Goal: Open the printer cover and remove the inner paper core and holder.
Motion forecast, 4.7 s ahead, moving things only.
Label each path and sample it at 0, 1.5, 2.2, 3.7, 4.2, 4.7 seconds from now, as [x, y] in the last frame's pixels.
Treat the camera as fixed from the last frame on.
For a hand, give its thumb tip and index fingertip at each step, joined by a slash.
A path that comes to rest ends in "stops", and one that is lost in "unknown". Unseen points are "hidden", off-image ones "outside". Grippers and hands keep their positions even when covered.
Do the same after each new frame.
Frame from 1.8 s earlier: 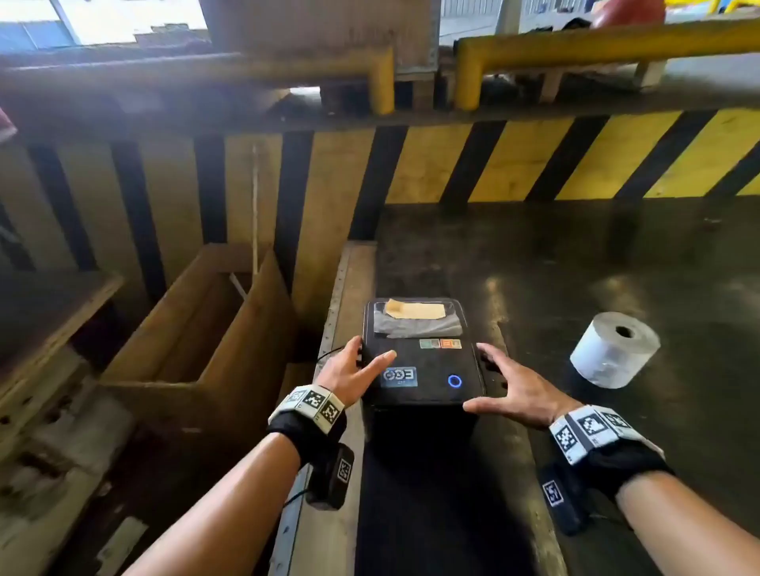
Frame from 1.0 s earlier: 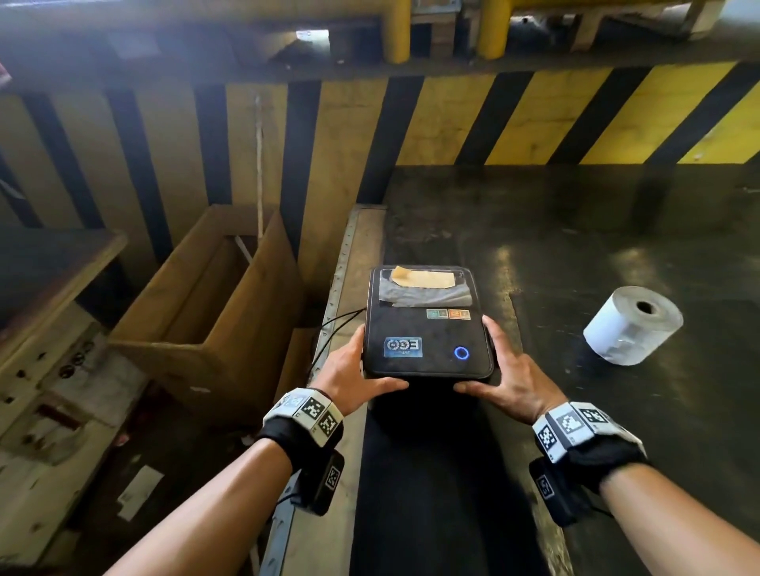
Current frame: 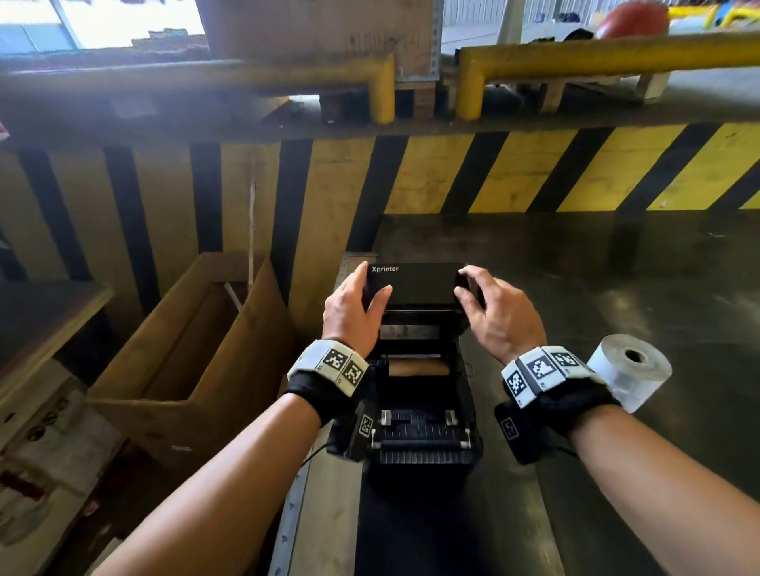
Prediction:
brown cardboard core: [419, 367] [417, 365] [428, 420] [594, 503] [584, 502] [587, 484]
black roll holder spindle: hidden [417, 365] [428, 421] [606, 510] [600, 508] [611, 493]
left hand: [387, 286]/[366, 261] [386, 365]/[384, 345] [414, 373]/[402, 375] [562, 473]/[533, 459] [547, 495]/[532, 473] [551, 472]/[540, 465]
right hand: [456, 291]/[461, 273] [446, 379]/[445, 350] [462, 392]/[464, 378] [652, 543]/[637, 509] [653, 524]/[630, 496] [663, 509]/[645, 491]

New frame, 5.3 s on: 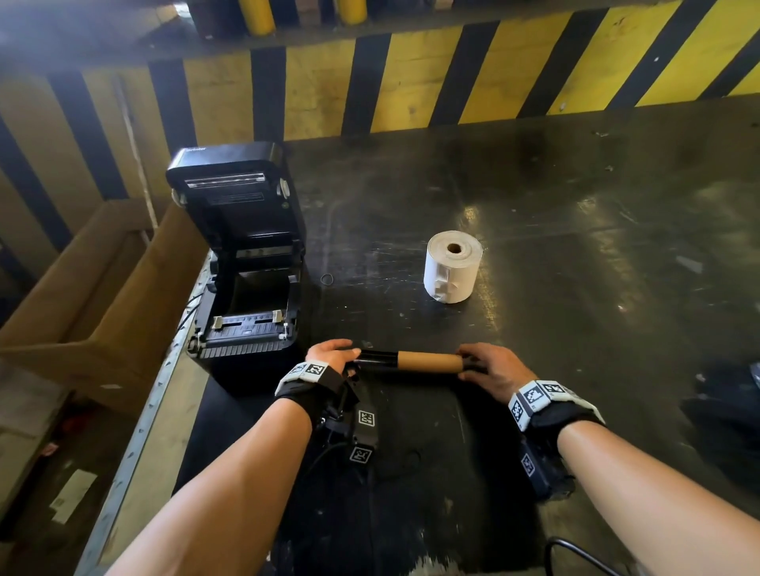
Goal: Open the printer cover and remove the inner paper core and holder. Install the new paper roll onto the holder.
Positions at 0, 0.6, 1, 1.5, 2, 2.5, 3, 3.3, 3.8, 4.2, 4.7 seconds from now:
brown cardboard core: [430, 362] [447, 341] [459, 326] [458, 298] stops
black roll holder spindle: [394, 360] [388, 339] [390, 350] [387, 347] [388, 354] [405, 355] stops
white paper roll: [452, 266] [452, 266] [452, 266] [452, 266] [452, 266] [447, 265] [451, 250] [441, 241] [396, 278] [362, 325] [337, 339]
small white sticker scrap: hidden hidden hidden hidden hidden hidden hidden hidden [403, 268] [362, 319] [390, 298]
left hand: [360, 353]/[356, 346] [355, 341]/[354, 328] [354, 338]/[349, 326] [359, 320]/[360, 323] [362, 337]/[355, 326] [411, 272]/[405, 267] [431, 238]/[421, 234] [427, 211]/[407, 199] [380, 260]/[371, 248] [344, 307]/[334, 294] [317, 325]/[308, 313]
right hand: [461, 377]/[456, 354] [414, 347]/[411, 323] [416, 352]/[406, 335] [407, 352]/[398, 334] [402, 362]/[404, 342] [427, 266]/[444, 236] [454, 219]/[459, 212] [462, 209]/[452, 220] [418, 234]/[423, 230] [370, 309]/[372, 305] [402, 296]/[397, 299]

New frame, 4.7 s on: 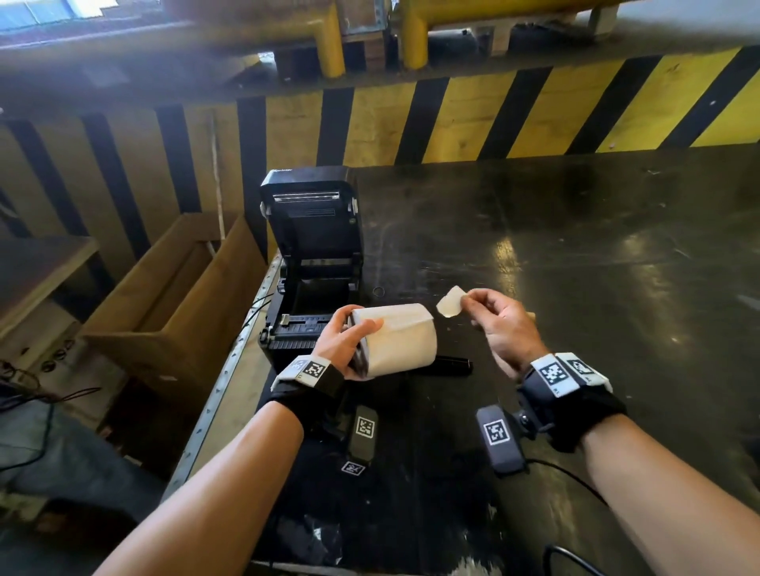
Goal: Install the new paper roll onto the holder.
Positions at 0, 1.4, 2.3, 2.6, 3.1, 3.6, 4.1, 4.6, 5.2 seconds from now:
black roll holder spindle: [439, 366] [405, 353] [402, 349] [437, 311] [487, 250] [527, 235] [513, 237] [502, 235] [474, 251]
white paper roll: [394, 340] [339, 360] [347, 353] [359, 342] [392, 270] [428, 240] [415, 248] [407, 250] [428, 256]
small white sticker scrap: [451, 302] hidden [507, 381] stops
left hand: [380, 323]/[371, 314] [319, 350]/[313, 337] [325, 344]/[317, 331] [337, 331]/[331, 319] [373, 258]/[373, 250] [401, 225]/[410, 217] [386, 231]/[400, 220] [378, 232]/[393, 223] [399, 237]/[412, 227]
right hand: [460, 303]/[456, 305] [411, 361]/[404, 343] [410, 357]/[401, 343] [427, 329]/[429, 317] [514, 230]/[523, 232] [562, 217]/[571, 222] [545, 215]/[560, 211] [535, 214]/[552, 204] [477, 251]/[474, 237]

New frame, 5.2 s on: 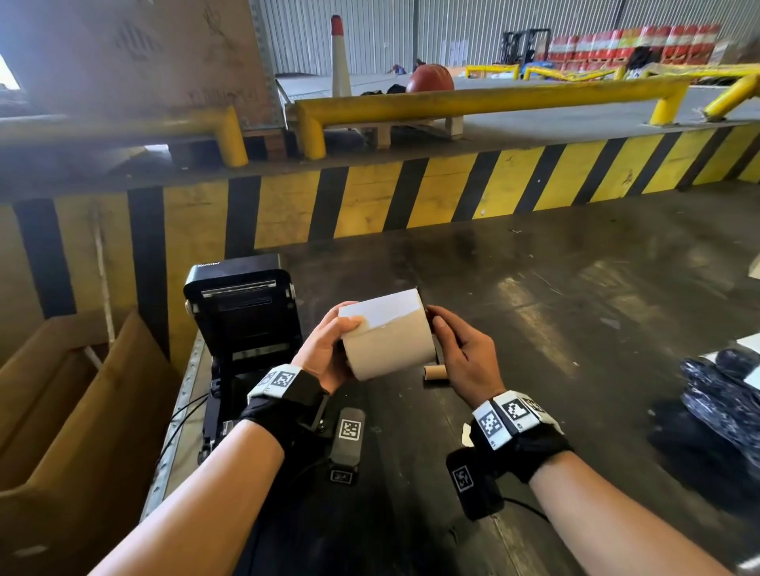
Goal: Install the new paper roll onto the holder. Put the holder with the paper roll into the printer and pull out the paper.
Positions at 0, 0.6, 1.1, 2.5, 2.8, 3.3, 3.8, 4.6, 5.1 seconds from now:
black roll holder spindle: [427, 323] [448, 384] [464, 431] [426, 375] [410, 362] [376, 347] [330, 350] [276, 352] [277, 343]
white paper roll: [387, 334] [422, 380] [513, 440] [471, 392] [458, 376] [422, 353] [381, 345] [233, 367] [242, 356]
black holder end plate: hidden hidden hidden [414, 361] [398, 356] [374, 346] [336, 348] [186, 383] [203, 365]
left hand: [362, 322]/[368, 309] [400, 369]/[401, 351] [439, 455]/[427, 443] [409, 370]/[411, 352] [398, 362]/[398, 343] [371, 342]/[380, 331] [331, 336]/[350, 327] [198, 370]/[209, 353] [212, 365]/[211, 338]
right hand: [432, 323]/[424, 310] [432, 359]/[431, 349] [524, 424]/[519, 416] [494, 377]/[487, 384] [478, 359]/[471, 362] [438, 338]/[434, 330] [393, 332]/[391, 318] [257, 324]/[253, 340] [270, 333]/[272, 341]

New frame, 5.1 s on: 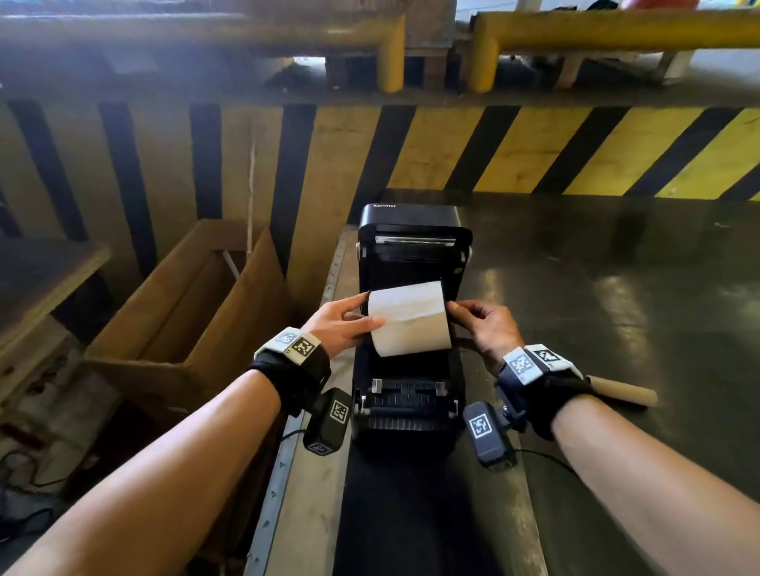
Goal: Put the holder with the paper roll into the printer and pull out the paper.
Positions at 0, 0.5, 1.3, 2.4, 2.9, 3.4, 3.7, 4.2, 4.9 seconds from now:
black roll holder spindle: [450, 315] [446, 318] [447, 332] hidden hidden hidden hidden hidden hidden
white paper roll: [408, 318] [405, 318] [410, 335] [414, 336] stops
left hand: [378, 321]/[377, 289] [381, 325]/[366, 289] [387, 346]/[372, 301] [391, 352]/[378, 349] [390, 362]/[379, 362] [387, 368]/[381, 377] [386, 368]/[380, 373] stops
right hand: [445, 302]/[443, 311] [442, 318]/[444, 297] [446, 341]/[446, 318] [440, 351]/[445, 360] [440, 370]/[441, 370] [437, 370]/[440, 370] [435, 378]/[441, 373] stops

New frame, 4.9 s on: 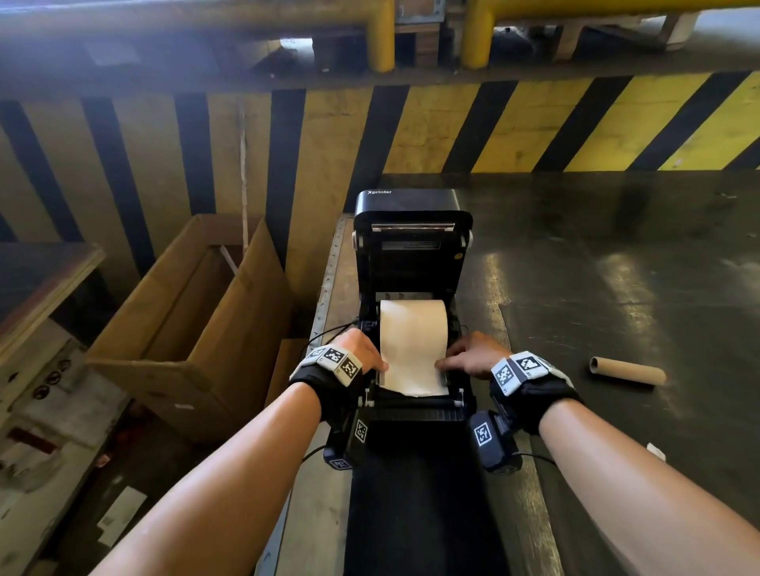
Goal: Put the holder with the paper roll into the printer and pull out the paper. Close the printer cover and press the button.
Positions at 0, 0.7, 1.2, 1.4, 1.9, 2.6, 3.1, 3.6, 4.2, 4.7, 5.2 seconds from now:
black label printer cover: [411, 238] [411, 238] [411, 238] [411, 238] [411, 238] [411, 238] [411, 238] [411, 238] [413, 237] [416, 256] [418, 325]
left hand: [389, 364]/[378, 363] [390, 362]/[376, 345] [406, 393]/[404, 379] [406, 402]/[403, 384] [401, 400]/[400, 395] [408, 434]/[406, 425] [388, 452]/[393, 444] [390, 342]/[382, 323] [381, 192]/[363, 194] [381, 240]/[358, 222] [385, 376]/[367, 335]
right hand: [435, 362]/[442, 361] [443, 356]/[451, 358] [424, 396]/[429, 395] [423, 392]/[426, 392] [428, 402]/[437, 405] [439, 434]/[443, 430] [449, 452]/[446, 453] [444, 366]/[446, 356] [451, 195]/[461, 195] [456, 246]/[472, 230] [448, 382]/[472, 329]

